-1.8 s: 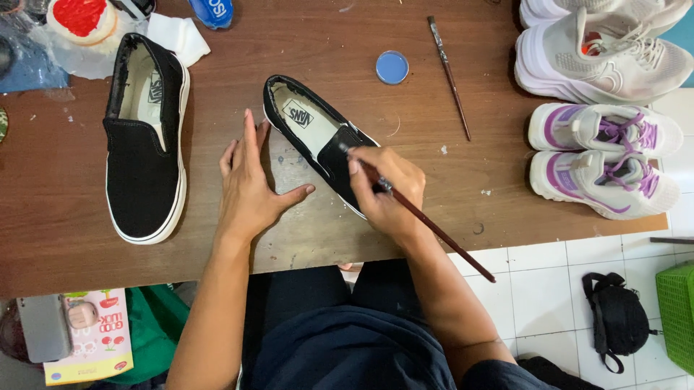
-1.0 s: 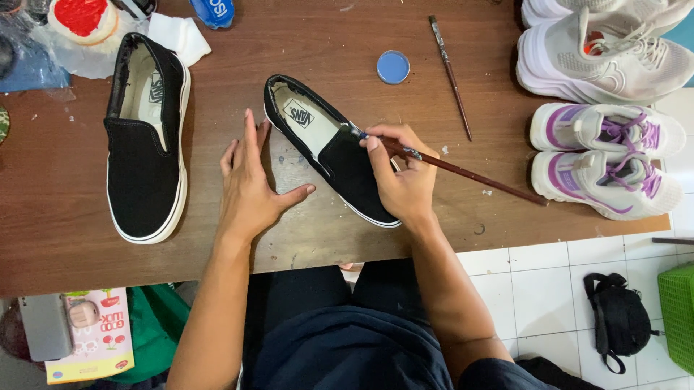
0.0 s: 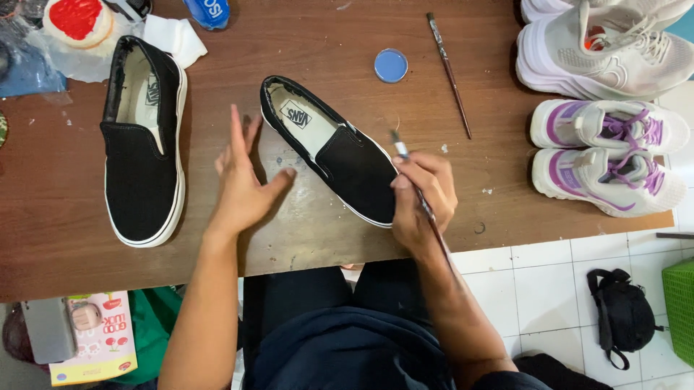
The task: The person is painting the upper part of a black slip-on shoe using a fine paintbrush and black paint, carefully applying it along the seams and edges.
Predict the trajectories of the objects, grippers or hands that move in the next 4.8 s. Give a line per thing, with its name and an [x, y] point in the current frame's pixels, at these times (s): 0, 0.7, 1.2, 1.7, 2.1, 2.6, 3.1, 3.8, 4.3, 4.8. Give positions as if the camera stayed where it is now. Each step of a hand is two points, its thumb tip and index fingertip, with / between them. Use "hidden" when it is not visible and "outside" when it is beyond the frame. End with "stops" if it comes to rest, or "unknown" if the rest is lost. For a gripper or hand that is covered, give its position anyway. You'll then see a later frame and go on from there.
black slip-on shoe: [330, 149] [337, 142] [321, 100] [304, 83] [309, 80] [312, 71] stops
long brown-handled paintbrush: [430, 219] [413, 221] [401, 216] [461, 146] [470, 35] [462, 10] [452, 15] [456, 13] [499, 95] [482, 125]
left hand: [294, 175]/[231, 103] [251, 130]/[239, 64] [264, 80]/[311, 59] [260, 55]/[304, 43] [270, 64]/[310, 50] [280, 56]/[313, 42] [281, 53]/[323, 45] [277, 54]/[317, 44] [280, 54]/[315, 42] [284, 76]/[306, 54]
right hand: [402, 175]/[395, 163] [373, 219]/[408, 167] [351, 206]/[406, 153] [451, 88]/[436, 55] [420, 34]/[417, 43] [406, 35]/[407, 44] [406, 34]/[405, 46] [406, 37]/[404, 47] [409, 53]/[413, 55] [386, 82]/[394, 77]

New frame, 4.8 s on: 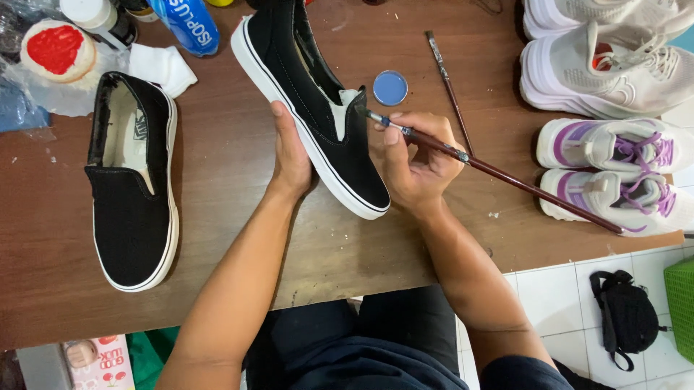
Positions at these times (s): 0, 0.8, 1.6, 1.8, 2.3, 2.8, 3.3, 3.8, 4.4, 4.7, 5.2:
black slip-on shoe: [310, 108] [309, 109] [308, 109] [308, 109] [308, 109] [306, 109] [310, 108] [309, 108] [295, 103] [264, 103] [269, 118]
long brown-handled paintbrush: [493, 171] [475, 175] [483, 179] [475, 185] [473, 185] [478, 186] [473, 184] [475, 176] [498, 163] [524, 133] [524, 135]
left hand: [278, 112]/[302, 84] [276, 112]/[299, 83] [278, 111]/[296, 85] [277, 110]/[294, 83] [278, 113]/[299, 84] [278, 109]/[302, 82] [279, 106]/[303, 79] [280, 111]/[301, 86] [264, 114]/[289, 78] [241, 137]/[256, 71] [242, 143]/[237, 79]
right hand: [389, 124]/[397, 118] [379, 128]/[382, 120] [371, 143]/[374, 139] [376, 141]/[379, 134] [373, 140]/[375, 135] [373, 140]/[376, 133] [373, 135]/[375, 128] [387, 122]/[389, 115] [399, 120]/[402, 116] [431, 117]/[429, 112] [416, 131]/[416, 124]

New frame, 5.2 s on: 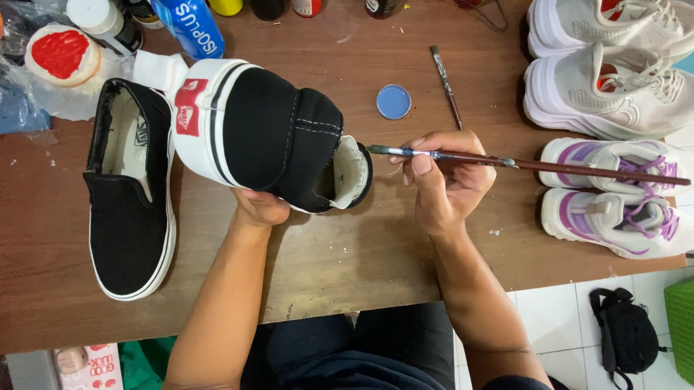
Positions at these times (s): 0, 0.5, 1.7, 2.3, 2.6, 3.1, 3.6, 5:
black slip-on shoe: [271, 135] [307, 164] [306, 170] [320, 173] [326, 176] [327, 173] [325, 164] [311, 159]
long brown-handled paintbrush: [528, 165] [538, 214] [540, 186] [541, 181] [548, 191] [549, 223] [545, 257] [540, 234]
left hand: [243, 160]/[240, 97] [243, 182]/[237, 145] [256, 190]/[242, 166] [291, 157]/[268, 128] [296, 153]/[271, 128] [299, 147]/[273, 126] [303, 154]/[260, 129] [304, 164]/[248, 144]
right hand: [419, 155]/[419, 148] [412, 167]/[420, 159] [420, 163]/[420, 157] [413, 159]/[417, 153] [411, 165]/[413, 157] [409, 174]/[413, 170] [410, 184]/[411, 180] [409, 168]/[410, 163]

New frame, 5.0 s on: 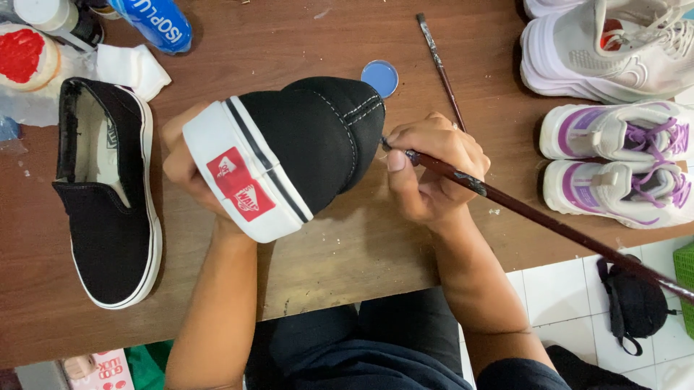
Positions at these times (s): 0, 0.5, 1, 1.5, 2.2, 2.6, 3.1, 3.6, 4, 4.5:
black slip-on shoe: [285, 149] [278, 148] [275, 145] [266, 143] [257, 134] [254, 133] [254, 133] [261, 142] [260, 152] [264, 160]
long brown-handled paintbrush: [537, 218] [536, 211] [535, 215] [530, 221] [526, 238] [524, 238] [522, 242] [528, 227] [529, 210] [536, 213]
left hand: [279, 155]/[211, 139] [269, 172]/[226, 160] [251, 186]/[213, 177] [242, 189]/[208, 178] [236, 187]/[208, 177] [234, 184]/[209, 174] [234, 182]/[213, 173] [235, 180]/[219, 171] [233, 179]/[221, 170] [234, 174]/[226, 167]
right hand: [389, 153]/[391, 147] [384, 151]/[388, 142] [391, 152]/[396, 144] [386, 167]/[390, 160] [381, 163]/[384, 161] [377, 173]/[381, 171] [376, 172]/[377, 172] [381, 163]/[384, 159] [392, 162]/[396, 152] [393, 163]/[395, 154]

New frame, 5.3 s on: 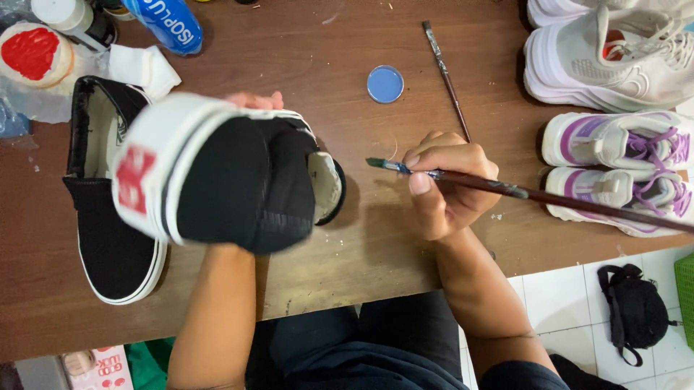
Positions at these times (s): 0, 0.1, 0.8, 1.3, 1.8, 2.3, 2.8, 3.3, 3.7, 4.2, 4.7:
black slip-on shoe: [230, 173] [240, 208] [291, 216] [295, 218] [291, 215] [194, 132] [275, 122] [280, 126] [290, 119] [292, 130] [289, 120]
long brown-handled paintbrush: [529, 194] [529, 186] [525, 184] [524, 177] [526, 181] [511, 226] [457, 228] [525, 152] [485, 88] [510, 70] [495, 51]
left hand: [246, 136]/[243, 132] [247, 136]/[244, 132] [272, 160]/[259, 160] [271, 162]/[257, 161] [271, 160]/[255, 159] [188, 166]/[170, 109] [235, 124]/[258, 81] [227, 109]/[270, 77] [240, 98]/[272, 83] [248, 101]/[322, 81] [239, 105]/[313, 75]
right hand: [414, 174]/[417, 167] [417, 177]/[417, 168] [388, 177]/[385, 171] [385, 177]/[385, 177] [387, 182]/[386, 180] [391, 177]/[399, 162] [372, 176]/[366, 160] [438, 102]/[432, 86] [422, 71]/[420, 67] [421, 77]/[415, 75] [413, 73]/[408, 77]

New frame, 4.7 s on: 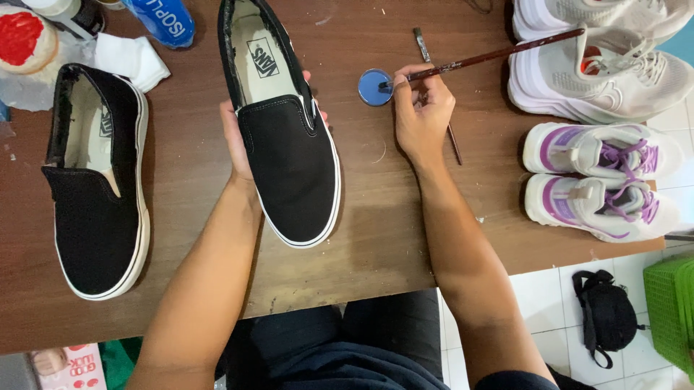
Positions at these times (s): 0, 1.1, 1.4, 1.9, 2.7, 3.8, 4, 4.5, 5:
black slip-on shoe: [280, 117] [287, 119] [287, 120] [286, 119] [284, 117] [260, 96] [249, 96] stops
long brown-handled paintbrush: [480, 58] [472, 52] [470, 52] [475, 55] [477, 51] [523, 165] [494, 201] [453, 212] [437, 203]
left hand: [230, 99]/[305, 73] [241, 88]/[279, 78] [239, 88]/[279, 82] [237, 89]/[277, 82] [238, 95]/[280, 78] [235, 111]/[233, 68] [238, 129]/[202, 86] [240, 129]/[184, 82] [244, 126]/[181, 79]
right hand: [403, 76]/[397, 80] [395, 76]/[390, 80] [394, 76]/[389, 79] [397, 76]/[391, 79] [402, 80]/[395, 82] [420, 118]/[436, 112] [385, 144]/[404, 143] [366, 160]/[375, 152] [362, 146]/[366, 139]

